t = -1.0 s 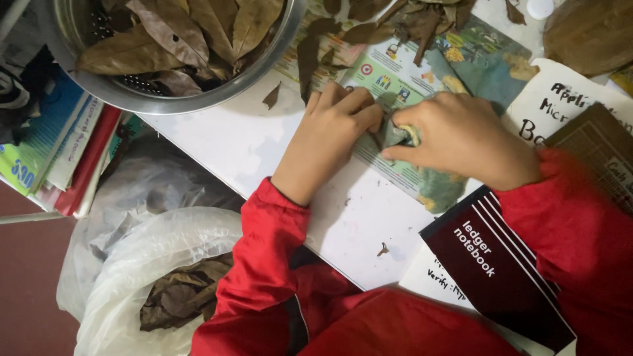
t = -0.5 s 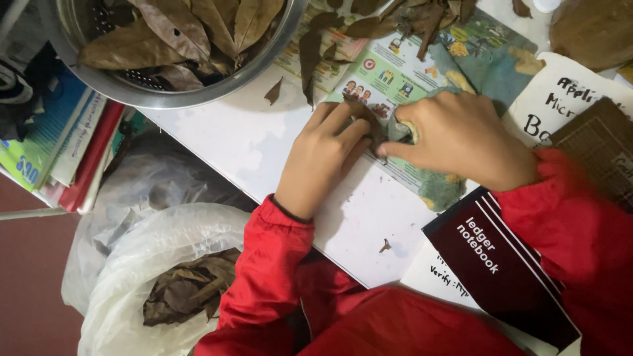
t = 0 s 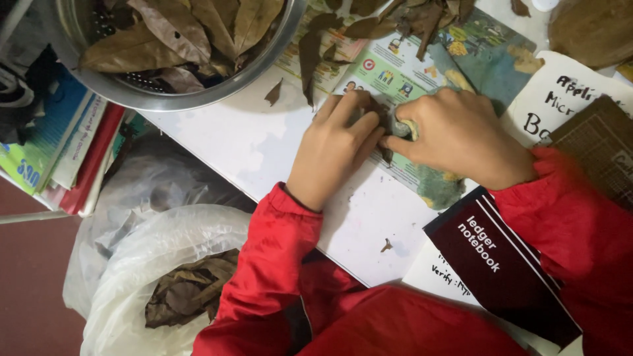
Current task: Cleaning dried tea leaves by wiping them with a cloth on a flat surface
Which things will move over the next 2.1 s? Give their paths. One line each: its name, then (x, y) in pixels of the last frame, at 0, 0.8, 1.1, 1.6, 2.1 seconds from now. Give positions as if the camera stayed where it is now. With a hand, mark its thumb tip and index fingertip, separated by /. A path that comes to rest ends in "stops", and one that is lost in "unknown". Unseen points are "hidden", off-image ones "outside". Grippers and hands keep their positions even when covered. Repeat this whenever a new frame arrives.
green and yellow cloth: (435, 168) (446, 154) (439, 147) (435, 136) (441, 139)
small dried brown leaf: (381, 123) (374, 128) (373, 141) (370, 142) (371, 135)
left hand: (381, 125)/(370, 126) (376, 146)/(362, 137) (374, 161)/(360, 102) (375, 164)/(357, 76) (375, 166)/(354, 83)
right hand: (388, 144)/(413, 135) (407, 129)/(398, 116) (414, 132)/(417, 153) (417, 128)/(411, 142) (419, 137)/(400, 156)

